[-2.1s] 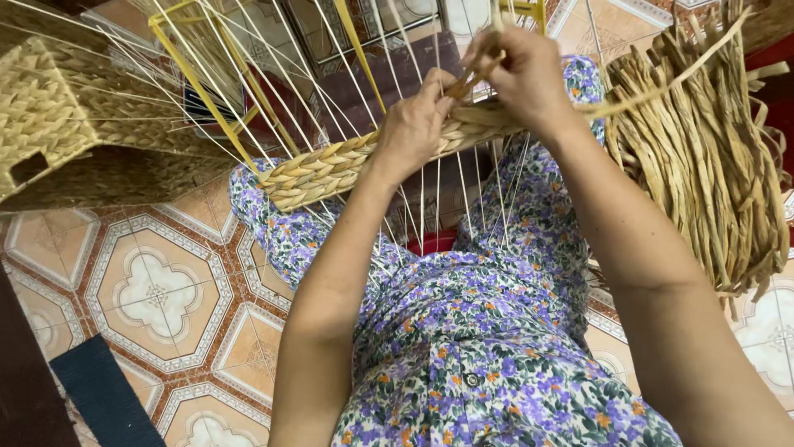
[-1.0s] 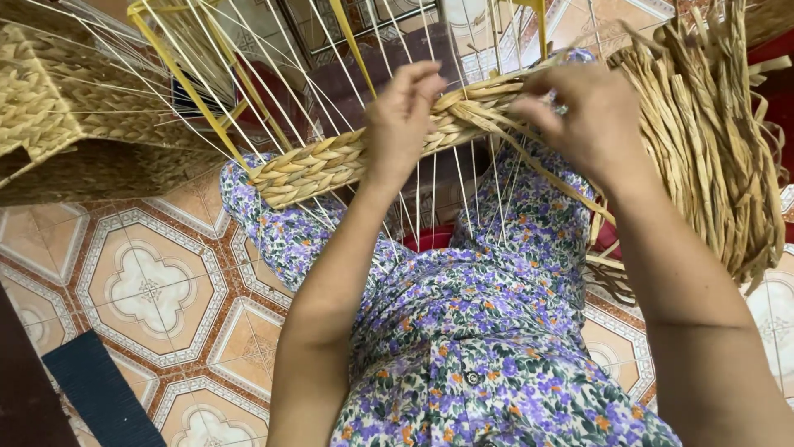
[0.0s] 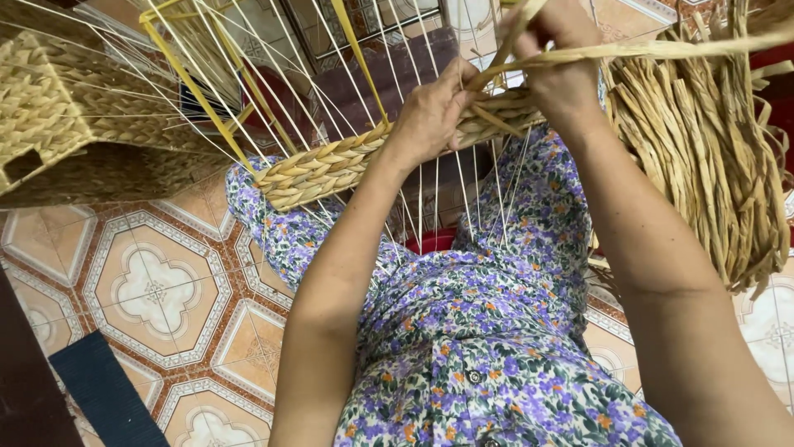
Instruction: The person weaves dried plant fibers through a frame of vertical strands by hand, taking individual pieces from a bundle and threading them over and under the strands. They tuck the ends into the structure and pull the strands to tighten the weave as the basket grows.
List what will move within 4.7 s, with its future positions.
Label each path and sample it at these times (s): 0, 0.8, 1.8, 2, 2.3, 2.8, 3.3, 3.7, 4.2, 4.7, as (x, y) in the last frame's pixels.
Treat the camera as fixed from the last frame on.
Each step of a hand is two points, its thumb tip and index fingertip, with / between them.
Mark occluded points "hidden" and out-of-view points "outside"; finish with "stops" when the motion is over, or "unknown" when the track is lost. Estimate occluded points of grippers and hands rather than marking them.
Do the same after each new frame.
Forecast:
dried fiber weaving strands: (608, 51) (647, 53) (613, 79) (645, 53) (523, 30) (557, 28) (560, 157) (557, 149) (550, 98) (542, 47)
left hand: (471, 88)/(475, 85) (505, 91)/(508, 65) (487, 71)/(490, 70) (515, 91)/(509, 96) (493, 77)/(481, 81) (492, 77)/(493, 73) (513, 86)/(510, 90) (479, 59)/(481, 49) (523, 102)/(527, 93) (514, 79)/(503, 78)
right hand: (513, 20)/(509, 33) (536, 85)/(548, 50) (516, 110)/(531, 113) (526, 86)/(538, 78) (517, 83)/(524, 78) (576, 33)/(561, 34) (536, 86)/(546, 53) (553, 81)/(574, 72) (554, 101)/(554, 92) (559, 83)/(553, 70)

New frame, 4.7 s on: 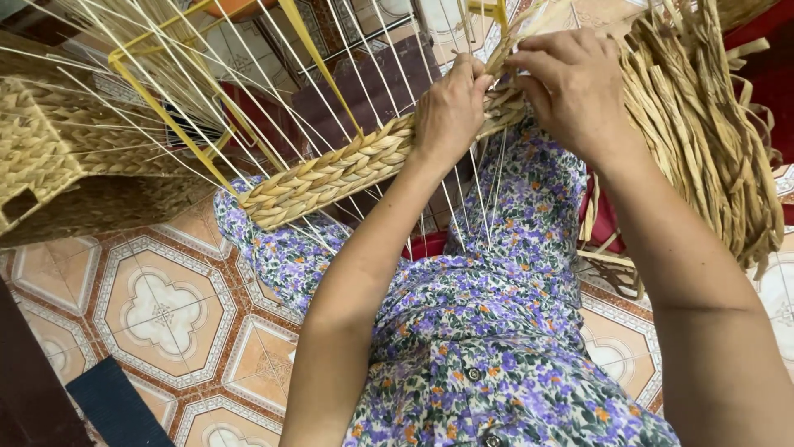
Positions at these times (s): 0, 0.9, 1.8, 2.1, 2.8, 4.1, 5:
dried fiber weaving strands: (509, 43) (526, 43) (502, 16) (554, 39) (562, 65) (521, 102) (542, 106)
left hand: (486, 76)/(476, 77) (480, 87)/(483, 86) (472, 69)/(471, 66) (493, 81)/(491, 84) (474, 76)/(465, 30) (488, 65)/(481, 63) (489, 50)/(494, 53)
right hand: (526, 79)/(519, 67) (494, 89)/(502, 81) (560, 29)/(555, 40) (540, 53)/(544, 16) (537, 120)/(547, 100) (528, 54)/(537, 54) (541, 21)/outside

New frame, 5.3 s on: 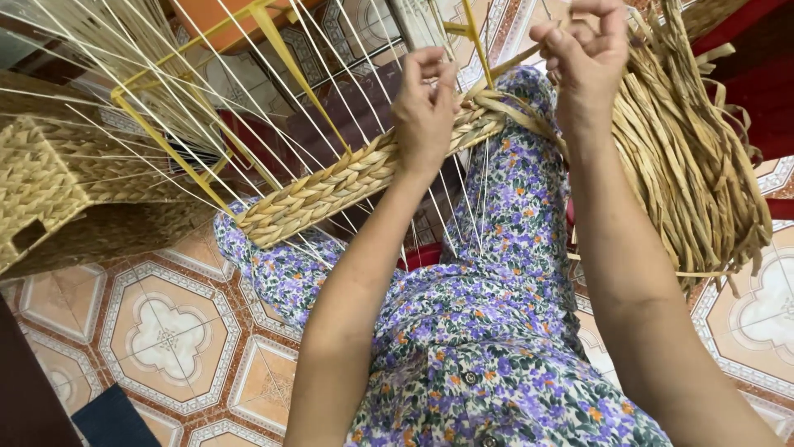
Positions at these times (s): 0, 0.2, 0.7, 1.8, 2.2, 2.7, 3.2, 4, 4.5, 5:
dried fiber weaving strands: (527, 118) (529, 52) (457, 39) (466, 43) (459, 46) (460, 38) (448, 47) (441, 88) (379, 206) (423, 184)
left hand: (452, 65)/(443, 56) (498, 83)/(495, 70) (475, 64)/(479, 67) (480, 68)/(483, 71) (468, 84)/(465, 95) (462, 73)/(457, 62) (457, 69)/(447, 69) (468, 123)/(449, 99) (416, 172)/(425, 185) (441, 100)/(453, 87)
right hand: (553, 29)/(576, 7) (526, 70)/(540, 64) (498, 74)/(506, 62) (500, 85)/(498, 71) (490, 78)/(494, 74) (491, 88)/(479, 67) (476, 90)/(476, 70) (476, 90)/(478, 71) (485, 75)/(483, 65) (467, 70)/(472, 65)

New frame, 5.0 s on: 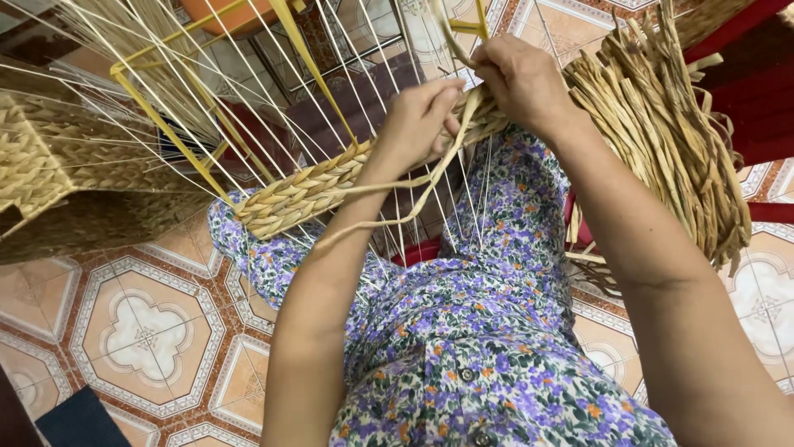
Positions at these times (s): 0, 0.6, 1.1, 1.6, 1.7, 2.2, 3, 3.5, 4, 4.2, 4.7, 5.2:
dried fiber weaving strands: (428, 178) (428, 178) (428, 178) (428, 178) (428, 178) (428, 178) (428, 178) (428, 178) (428, 178) (428, 178) (428, 178) (469, 154)
long dried fiber strand: hidden hidden hidden (652, 109) (657, 100) (647, 84) (480, 117) (109, 303) (333, 170) (329, 162) (344, 162) (346, 166)
left hand: (451, 95)/(463, 82) (473, 82)/(476, 62) (441, 111)/(431, 106) (450, 144)/(439, 130) (431, 149)/(424, 158) (393, 89)/(399, 72) (361, 83)/(379, 80) (150, 149)/(168, 132) (429, 133)/(425, 121) (422, 113)/(419, 110) (471, 79)/(462, 81) (475, 89)/(466, 87)
right hand: (479, 66)/(484, 61) (472, 66)/(468, 67) (476, 59)/(477, 55) (650, 102)/(649, 92) (654, 95)/(661, 84) (648, 83)/(644, 69) (632, 159)/(632, 150) (620, 114)/(613, 105) (463, 64)/(467, 44) (478, 63)/(477, 68) (499, 87)/(503, 82) (492, 73)/(495, 74)

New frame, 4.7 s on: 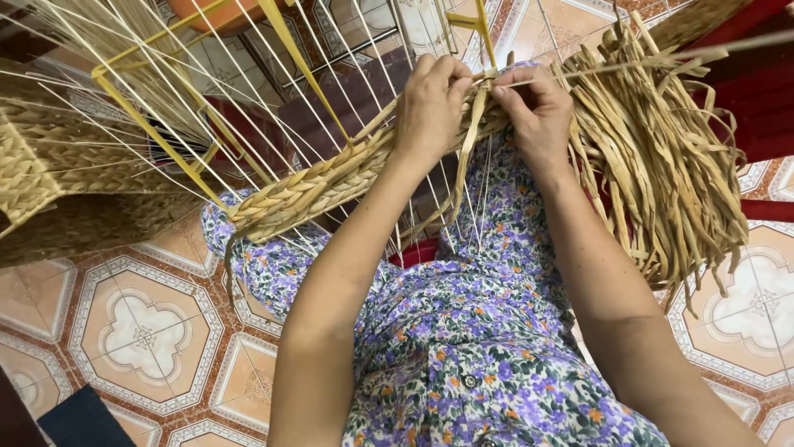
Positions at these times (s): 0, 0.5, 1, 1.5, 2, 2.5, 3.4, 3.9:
dried fiber weaving strands: (465, 155) (474, 157) (419, 108) (354, 55) (350, 21) (342, 124) (315, 135) (350, 116)
long dried fiber strand: (341, 161) (343, 166) (328, 175) (324, 177) (327, 218) (330, 227) (318, 164) (309, 111)
left hand: (470, 78)/(461, 80) (474, 89)/(465, 86) (432, 113)/(453, 84) (451, 94)/(444, 92) (423, 43)/(441, 40) (405, 110)/(400, 104) (423, 97)/(410, 87) (421, 84)/(430, 104)
right hand: (499, 87)/(503, 82) (492, 73)/(495, 73) (496, 43)/(488, 43) (456, 68)/(466, 62) (463, 60)/(463, 60) (457, 63)/(458, 62) (444, 107)/(435, 83) (445, 79)/(447, 64)

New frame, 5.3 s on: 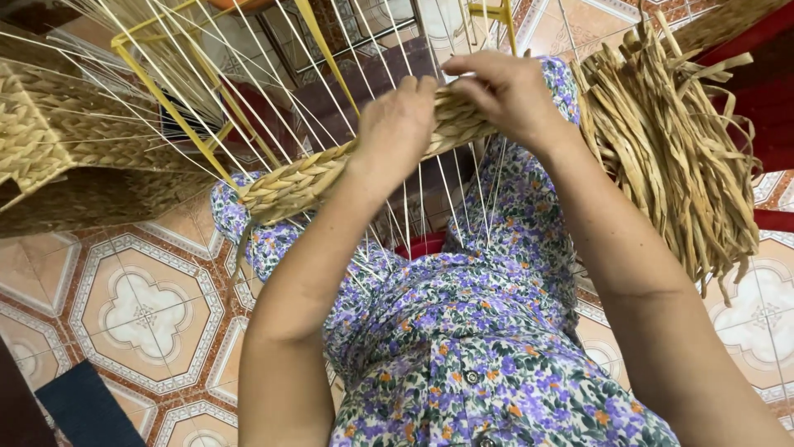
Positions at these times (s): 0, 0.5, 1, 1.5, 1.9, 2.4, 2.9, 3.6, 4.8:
dried fiber weaving strands: (428, 93) (369, 60) (397, 79) (352, 124) (344, 124) (373, 126) (397, 172) (397, 172) hidden
long dried fiber strand: (325, 174) (303, 178) (331, 216) (312, 239) (312, 239) (312, 239) (380, 101) (346, 68) (291, 149)
left hand: (415, 108)/(421, 88) (444, 95)/(433, 98) (444, 90)/(462, 93) (405, 115)/(405, 111) (397, 114)/(395, 111) (449, 147)/(434, 80) (391, 113)/(382, 99) (380, 41)/(411, 49) (395, 125)/(383, 121)
right hand: (464, 70)/(455, 65) (447, 77)/(456, 71) (447, 78)/(441, 76) (450, 71)/(449, 72) (431, 107)/(428, 85) (439, 74)/(442, 74) (421, 106)/(420, 94) (431, 79)/(427, 77) (416, 116)/(404, 94)

